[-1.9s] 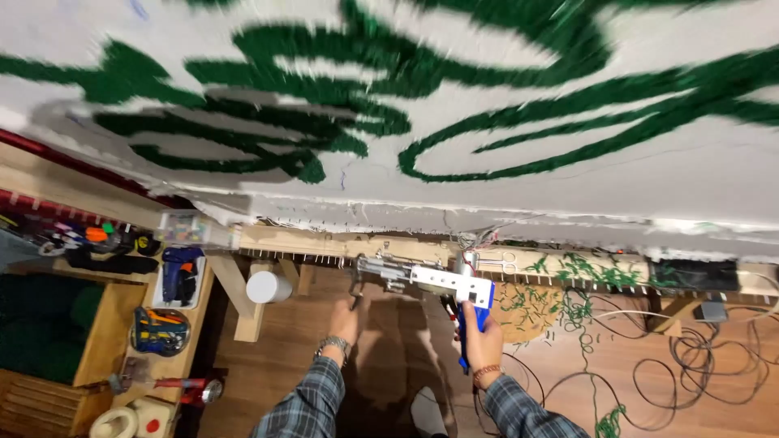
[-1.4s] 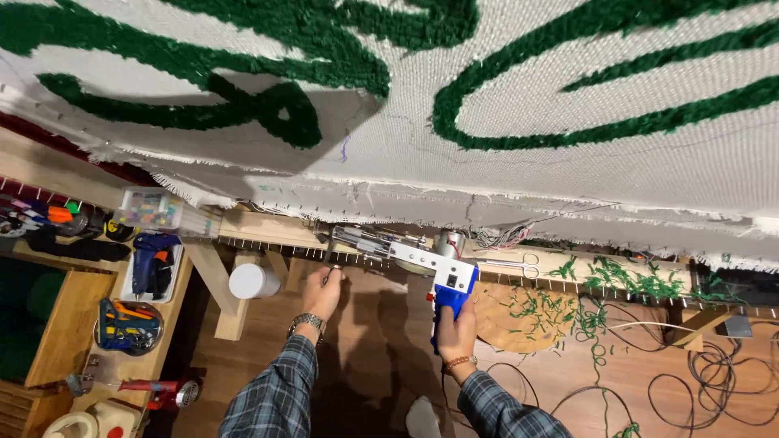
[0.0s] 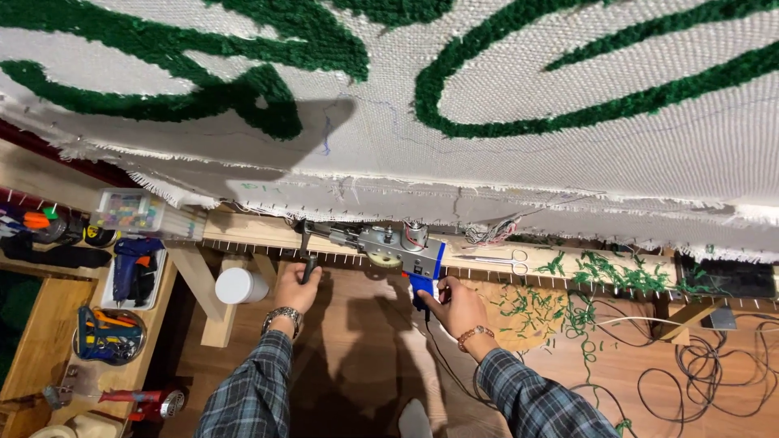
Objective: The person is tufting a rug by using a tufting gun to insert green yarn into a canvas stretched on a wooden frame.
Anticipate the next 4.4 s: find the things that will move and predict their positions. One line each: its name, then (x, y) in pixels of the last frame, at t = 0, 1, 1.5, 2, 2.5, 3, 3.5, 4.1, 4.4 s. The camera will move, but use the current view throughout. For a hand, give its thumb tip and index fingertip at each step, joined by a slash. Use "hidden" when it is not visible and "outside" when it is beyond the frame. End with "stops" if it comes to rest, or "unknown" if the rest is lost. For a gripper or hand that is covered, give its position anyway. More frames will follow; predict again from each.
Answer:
tufting gun with blue handle: (396, 247) (344, 236) stops
long green yarn: (596, 383) (596, 383) outside outside outside hidden outside outside outside
left hand: (322, 272)/(310, 272) (551, 403)/(545, 405) (554, 407)/(548, 409) (578, 422)/(607, 406) outside outside outside outside outside
right hand: (421, 296)/(440, 295) outside (594, 433)/outside (573, 413)/(567, 415) outside outside outside unknown

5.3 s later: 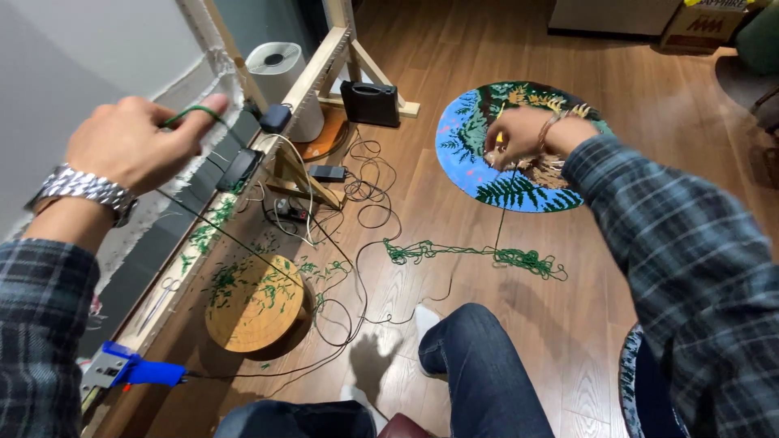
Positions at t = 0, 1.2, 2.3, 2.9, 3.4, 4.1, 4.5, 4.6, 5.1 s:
long green yarn: (493, 253) (463, 278) (473, 271) (464, 281) (463, 272) (459, 271) (454, 276) (454, 273) (360, 200)
left hand: (218, 102)/(185, 170) (91, 167)/(62, 241) (384, 199)/(377, 178) (331, 164)/(288, 192) (139, 241)/(145, 268) (264, 235)/(277, 220) (289, 221)/(298, 205) (302, 220)/(310, 202) (197, 305)/(198, 293)
right hand: (491, 166)/(489, 156) (489, 83)/(476, 92) (408, 177)/(404, 169) (346, 227)/(325, 166) (569, 103)/(567, 117) (453, 150)/(478, 163) (394, 193)/(391, 155) (336, 227)/(323, 200) (465, 138)/(463, 141)

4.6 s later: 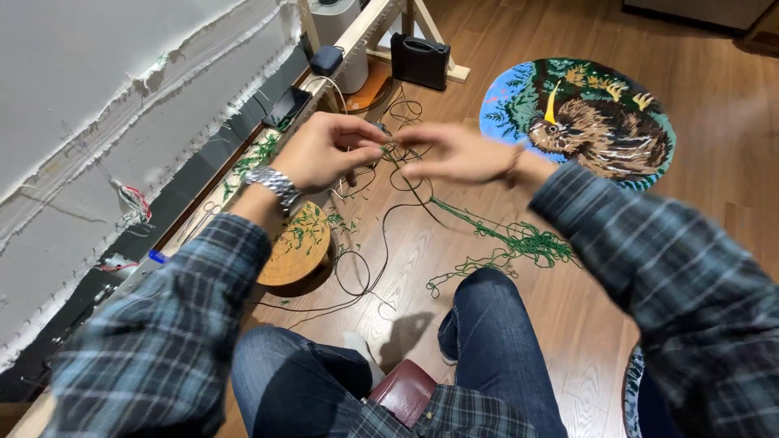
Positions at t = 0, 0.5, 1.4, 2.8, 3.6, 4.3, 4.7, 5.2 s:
tufting gun with blue handle: (146, 260) (146, 260) (146, 260) (84, 289) (131, 310) (240, 343) (265, 354) (286, 338)
long green yarn: (505, 237) (395, 161) outside (142, 300) stops
left hand: (377, 157)/(386, 141) (261, 226)/(261, 216) (160, 277)/(160, 264) (109, 345)/(122, 366) (121, 387)/(119, 386) (200, 411)/(200, 411) (225, 430)/(228, 427) outside
right hand: (407, 170)/(394, 143) (535, 105)/(531, 107) (234, 212)/(236, 222) (177, 257)/(177, 239) (222, 283)/(225, 274) (321, 306)/(300, 281) (340, 315)/(319, 297) (175, 176)/(186, 181)

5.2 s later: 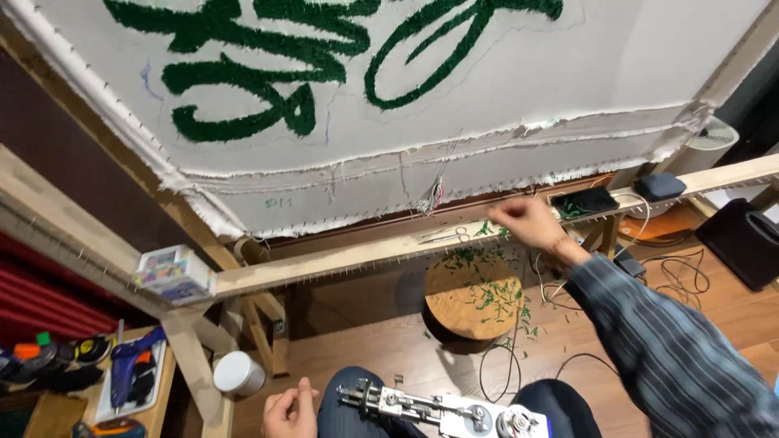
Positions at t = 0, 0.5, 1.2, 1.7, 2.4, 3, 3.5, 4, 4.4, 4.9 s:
long green yarn: (516, 328) (481, 329) (412, 329) (438, 355) (427, 357) (417, 378) (418, 375) (413, 379) (413, 374) (395, 364)
wire threader with red and white tassel: (433, 195) (435, 191) (377, 297) (376, 396) (387, 371) (395, 376) (394, 376) (398, 376) (391, 377) (328, 425)
left hand: (306, 382)/(319, 393) (331, 336)/(341, 340) (382, 306)/(380, 294) (380, 320)/(375, 297) (413, 364)/(416, 358) (399, 393)/(400, 384) (394, 403)/(395, 382) (400, 404)/(403, 379) (393, 393)/(396, 383) (314, 405)/(320, 427)
right hand: (488, 216)/(488, 223) (461, 122)/(466, 130) (367, 283)/(365, 289) (401, 294)/(376, 296) (454, 362)/(428, 349) (426, 391)/(424, 391) (431, 387)/(430, 392) (414, 393)/(416, 399) (407, 397)/(406, 382) (379, 348)/(374, 348)

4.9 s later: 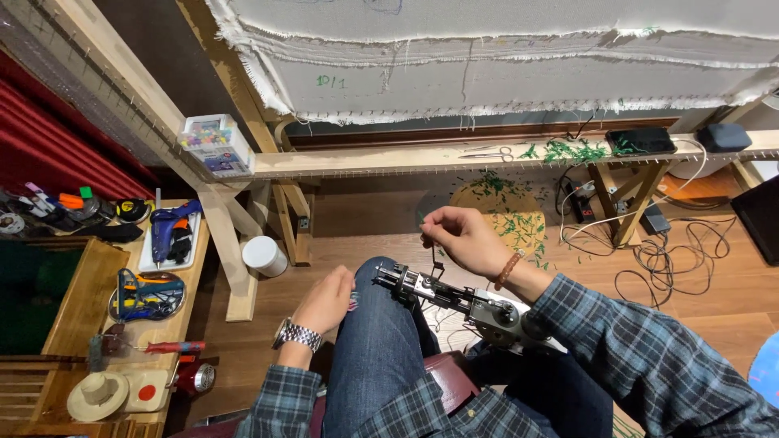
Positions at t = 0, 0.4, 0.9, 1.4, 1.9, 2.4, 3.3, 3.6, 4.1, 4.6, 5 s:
long green yarn: (432, 249) (428, 245) (404, 250) (394, 261) (388, 269) (393, 265) (411, 250) (411, 252) (413, 251) (407, 254) (395, 260)
wire threader with red and white tassel: (353, 299) (362, 281) (367, 277) (370, 277) (371, 277) (366, 266) (395, 254) (399, 253) (399, 254) (393, 256) (378, 260)
left hand: (351, 272)/(353, 293) (360, 281)/(370, 277) (367, 277)/(377, 272) (372, 278)/(380, 272) (375, 280)/(378, 270) (372, 266)/(378, 256) (406, 259)/(407, 236) (408, 260)/(410, 241) (410, 260)/(406, 247) (406, 258)/(404, 254) (384, 260)/(384, 252)
right hand: (423, 229)/(416, 230) (422, 231)/(419, 227) (406, 245)/(399, 249) (395, 257)/(393, 260) (390, 273)/(392, 271) (391, 269)/(400, 268) (420, 250)/(416, 248) (416, 255)/(407, 252) (415, 251)/(405, 248) (410, 254)/(403, 251) (402, 260)/(398, 259)

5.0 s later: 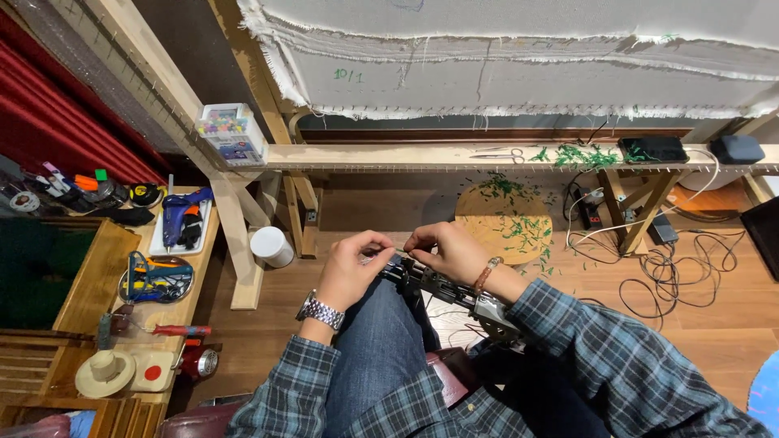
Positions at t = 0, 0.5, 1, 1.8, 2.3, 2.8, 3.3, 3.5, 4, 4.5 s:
tufting gun with blue handle: (475, 304) (475, 304) (475, 304) (475, 304) (475, 304) (475, 304) (463, 259) (460, 276) (492, 285) (521, 338)
long green yarn: (404, 253) (396, 257) (394, 258) (391, 254) (439, 282) stops
wire threader with red and white tassel: (387, 253) (373, 261) (377, 266) (335, 271) (374, 227) (435, 188) (494, 100) (494, 97) (495, 106) (495, 106)
left hand: (392, 253)/(393, 246) (374, 271)/(381, 256) (376, 275)/(386, 258) (331, 270)/(337, 267) (367, 229)/(366, 219) (397, 213)/(393, 205) (399, 285)/(399, 269) (385, 286)/(392, 278) (404, 293)/(399, 276) (421, 299)/(413, 279)
right hand: (410, 254)/(406, 253) (403, 259)/(402, 257) (403, 261)/(403, 259) (398, 262)/(394, 253) (384, 211)/(387, 197) (492, 90)/(485, 98) (563, 29)/(550, 36) (563, 27)/(551, 33) (519, 158)/(512, 161) (543, 376)/(566, 325)

